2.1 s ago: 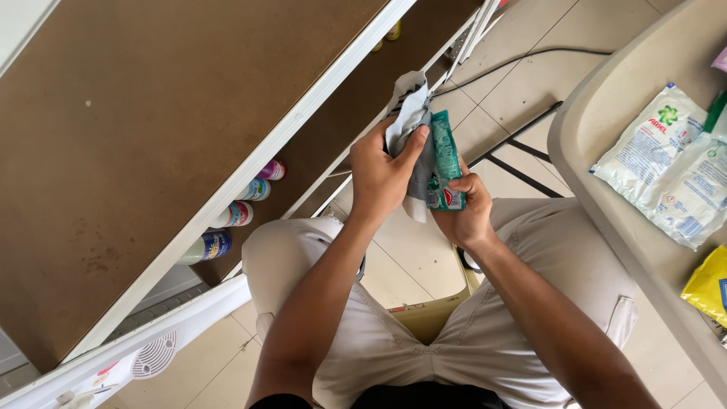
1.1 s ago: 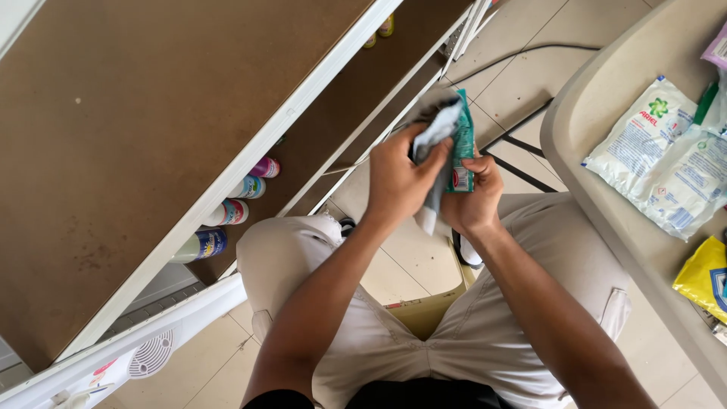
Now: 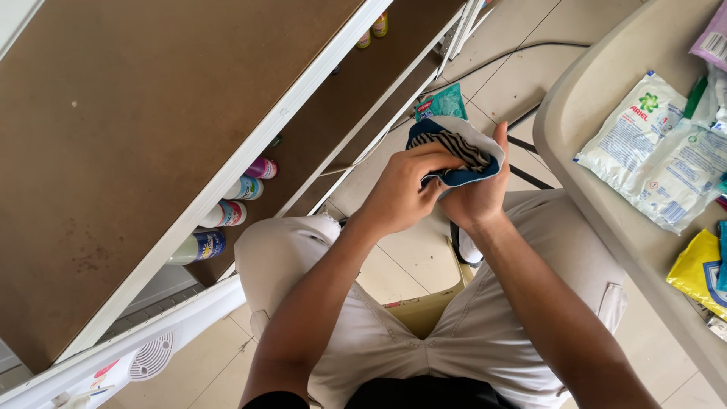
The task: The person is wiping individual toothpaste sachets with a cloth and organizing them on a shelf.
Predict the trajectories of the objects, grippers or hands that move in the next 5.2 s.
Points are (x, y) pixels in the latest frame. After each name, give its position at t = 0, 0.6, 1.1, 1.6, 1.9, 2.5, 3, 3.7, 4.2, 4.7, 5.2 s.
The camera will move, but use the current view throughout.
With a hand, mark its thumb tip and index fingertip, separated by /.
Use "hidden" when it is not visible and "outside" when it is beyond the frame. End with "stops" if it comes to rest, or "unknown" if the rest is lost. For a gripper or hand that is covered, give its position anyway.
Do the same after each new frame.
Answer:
grey and blue striped cloth: (457, 151) (444, 156) (453, 153) (451, 140) (452, 164) (438, 153) (423, 136) (411, 123) (415, 125) (412, 114) (406, 102)
green Colgate toothpaste sachet: (443, 106) (438, 111) (432, 109) (452, 182) (440, 116) (430, 104) (444, 168) (435, 167) (437, 164) (442, 154) (433, 158)
left hand: (446, 177)/(458, 169) (428, 185)/(452, 179) (440, 181)/(461, 174) (448, 172)/(459, 162) (461, 187)/(459, 172) (456, 161)/(447, 156) (441, 137)/(431, 131) (431, 126)/(421, 119) (429, 127)/(420, 121) (422, 120)/(416, 120) (420, 118)/(415, 117)
right hand: (502, 124)/(452, 125) (518, 127)/(428, 123) (501, 132)/(443, 124) (509, 132)/(437, 125) (515, 135)/(444, 135) (500, 145)/(431, 139) (479, 150)/(428, 132) (461, 162)/(435, 122) (462, 159)/(443, 113) (461, 174)/(440, 116) (457, 172)/(429, 150)

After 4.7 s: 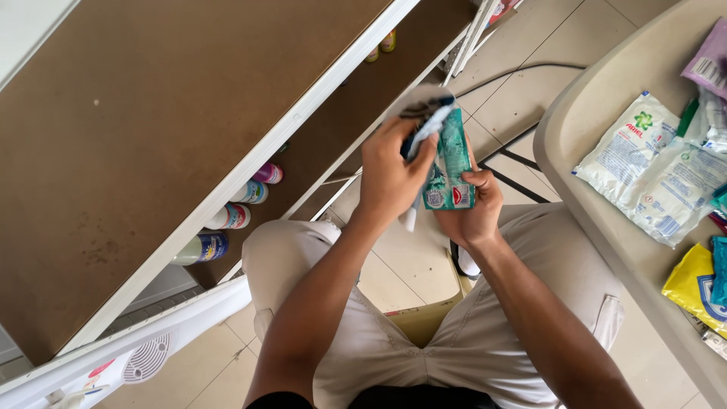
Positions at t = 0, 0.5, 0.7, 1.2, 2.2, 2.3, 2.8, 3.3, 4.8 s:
grey and blue striped cloth: (423, 122) (417, 110) (427, 113) (422, 109) (423, 109) (416, 103) (414, 103) (431, 122) (450, 135)
green Colgate toothpaste sachet: (450, 161) (440, 166) (445, 167) (438, 172) (438, 167) (432, 166) (439, 161) (451, 170) (468, 179)
left hand: (432, 128)/(426, 128) (430, 125)/(426, 125) (440, 137)/(436, 130) (428, 137)/(434, 122) (426, 141)/(434, 126) (421, 130)/(422, 115) (429, 127)/(422, 115) (437, 146)/(439, 129) (445, 161)/(454, 144)
right hand: (467, 181)/(449, 125) (464, 180)/(437, 158) (467, 180)/(441, 156) (459, 181)/(434, 160) (470, 170)/(443, 148) (466, 171)/(436, 125) (454, 176)/(429, 140) (477, 170)/(447, 160) (535, 147)/(439, 150)

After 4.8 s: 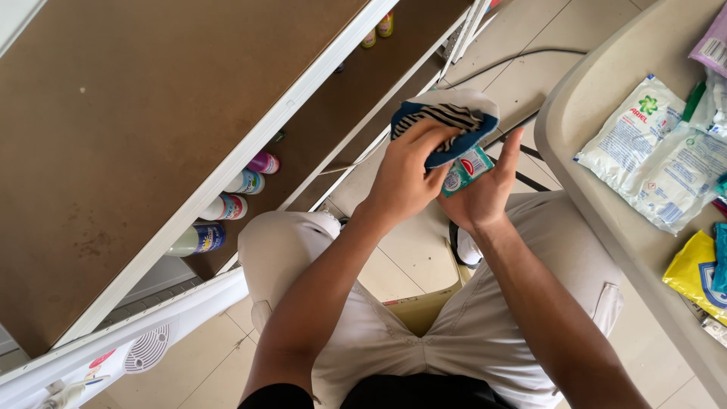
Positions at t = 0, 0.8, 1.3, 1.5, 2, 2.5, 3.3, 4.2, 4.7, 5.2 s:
grey and blue striped cloth: (448, 123) (448, 123) (466, 140) (456, 126) (468, 144) (455, 140) (466, 143) (445, 122) (444, 126) (420, 100)
green Colgate toothpaste sachet: (466, 168) (467, 166) (432, 102) (472, 168) (437, 101) (448, 98) (451, 99) (468, 160) (471, 160) (449, 151)
left hand: (443, 150)/(451, 132) (453, 151)/(458, 133) (466, 166)/(471, 149) (464, 160)/(469, 143) (468, 172)/(473, 156) (457, 172)/(465, 156) (462, 173)/(475, 158) (448, 154)/(459, 139) (450, 155)/(458, 140) (436, 134)/(431, 115)
right hand: (535, 134)/(436, 139) (508, 128)/(447, 129) (499, 130)/(455, 135) (499, 133)/(448, 136) (520, 126)/(451, 124) (545, 119)/(454, 114) (544, 120)/(461, 115) (527, 124)/(449, 122) (513, 128)/(456, 124) (489, 143)/(446, 135)

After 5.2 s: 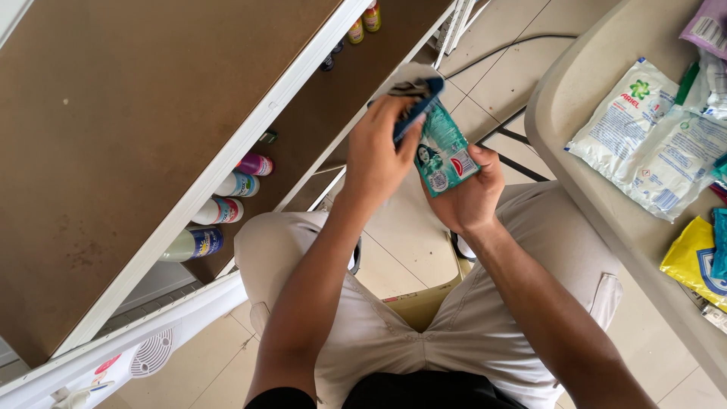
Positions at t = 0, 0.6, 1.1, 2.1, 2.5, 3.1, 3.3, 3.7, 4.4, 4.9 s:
grey and blue striped cloth: (411, 97) (402, 93) (405, 101) (402, 128) (396, 126) (429, 152) (427, 151) (445, 147) (456, 153) (410, 102)
green Colgate toothpaste sachet: (442, 148) (439, 142) (443, 145) (442, 141) (435, 145) (446, 119) (450, 125) (443, 107) (454, 106) (449, 142)
left hand: (428, 131)/(422, 112) (416, 119)/(407, 103) (414, 123)/(410, 111) (413, 117)/(403, 121) (411, 118)/(398, 128) (448, 147)/(433, 155) (443, 146)/(431, 154) (453, 157)/(445, 155) (445, 178)/(462, 169) (422, 129)/(424, 117)
right hand: (482, 139)/(438, 131) (476, 155)/(437, 127) (486, 153)/(444, 127) (470, 160)/(440, 151) (460, 172)/(440, 170) (472, 155)/(459, 156) (471, 158)/(453, 154) (478, 145)/(469, 149) (496, 144)/(468, 130) (485, 153)/(460, 138)

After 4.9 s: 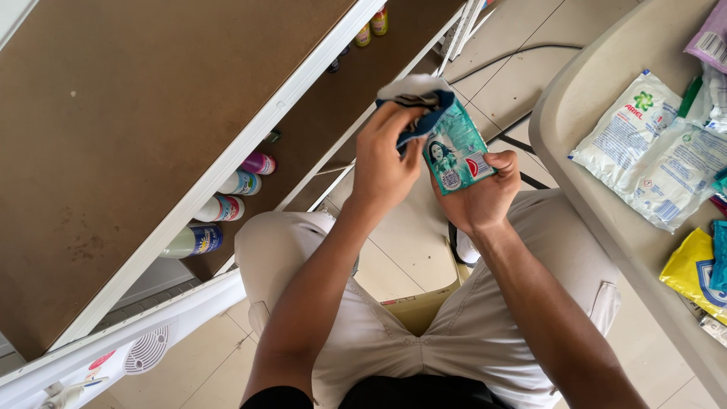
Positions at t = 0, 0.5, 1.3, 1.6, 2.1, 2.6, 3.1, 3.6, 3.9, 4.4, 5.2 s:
grey and blue striped cloth: (417, 105) (407, 91) (407, 90) (404, 93) (423, 107) (424, 111) (459, 142) (450, 140) (454, 144) (460, 145) (411, 94)
green Colgate toothpaste sachet: (454, 145) (438, 155) (437, 155) (439, 157) (449, 163) (447, 167) (425, 101) (428, 99) (424, 104) (432, 101) (438, 157)
left hand: (428, 132)/(431, 120) (417, 122)/(415, 105) (413, 115)/(411, 104) (415, 117)/(415, 102) (427, 131)/(433, 114) (426, 141)/(439, 123) (453, 167)/(465, 152) (450, 171)/(464, 156) (455, 172)/(468, 157) (460, 175)/(470, 157) (427, 124)/(428, 108)
right hand: (490, 157)/(466, 142) (474, 166)/(441, 147) (470, 166)/(437, 151) (470, 164)/(432, 149) (472, 161)/(443, 148) (509, 130)/(427, 129) (514, 124)/(449, 123) (515, 126)/(449, 129) (511, 129)/(449, 122) (525, 119)/(454, 106) (467, 152)/(431, 147)

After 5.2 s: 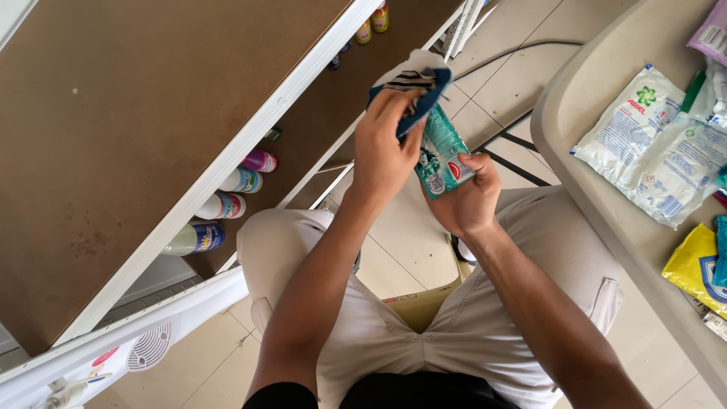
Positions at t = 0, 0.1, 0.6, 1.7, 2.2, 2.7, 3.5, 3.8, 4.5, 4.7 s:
grey and blue striped cloth: (412, 90) (413, 95) (419, 135) (432, 110) (382, 123) (432, 116) (427, 118) (413, 104) (419, 96) (436, 113)
green Colgate toothpaste sachet: (440, 153) (444, 152) (449, 140) (461, 142) (440, 141) (445, 151) (452, 167) (445, 156) (451, 160) (458, 166)
left hand: (429, 120)/(429, 104) (427, 119)/(423, 105) (428, 118)/(416, 121) (442, 141)/(444, 126) (384, 95)/(389, 97) (440, 136)/(427, 121) (442, 128)/(433, 122) (428, 115)/(420, 111) (435, 120)/(431, 107) (448, 136)/(449, 121)
right hand: (469, 147)/(432, 143) (468, 151)/(437, 145) (459, 168)/(426, 138) (495, 152)/(461, 136) (493, 149)/(453, 130) (480, 124)/(451, 117) (468, 152)/(449, 153) (469, 162)/(454, 159) (476, 161)/(454, 156) (496, 141)/(452, 145)

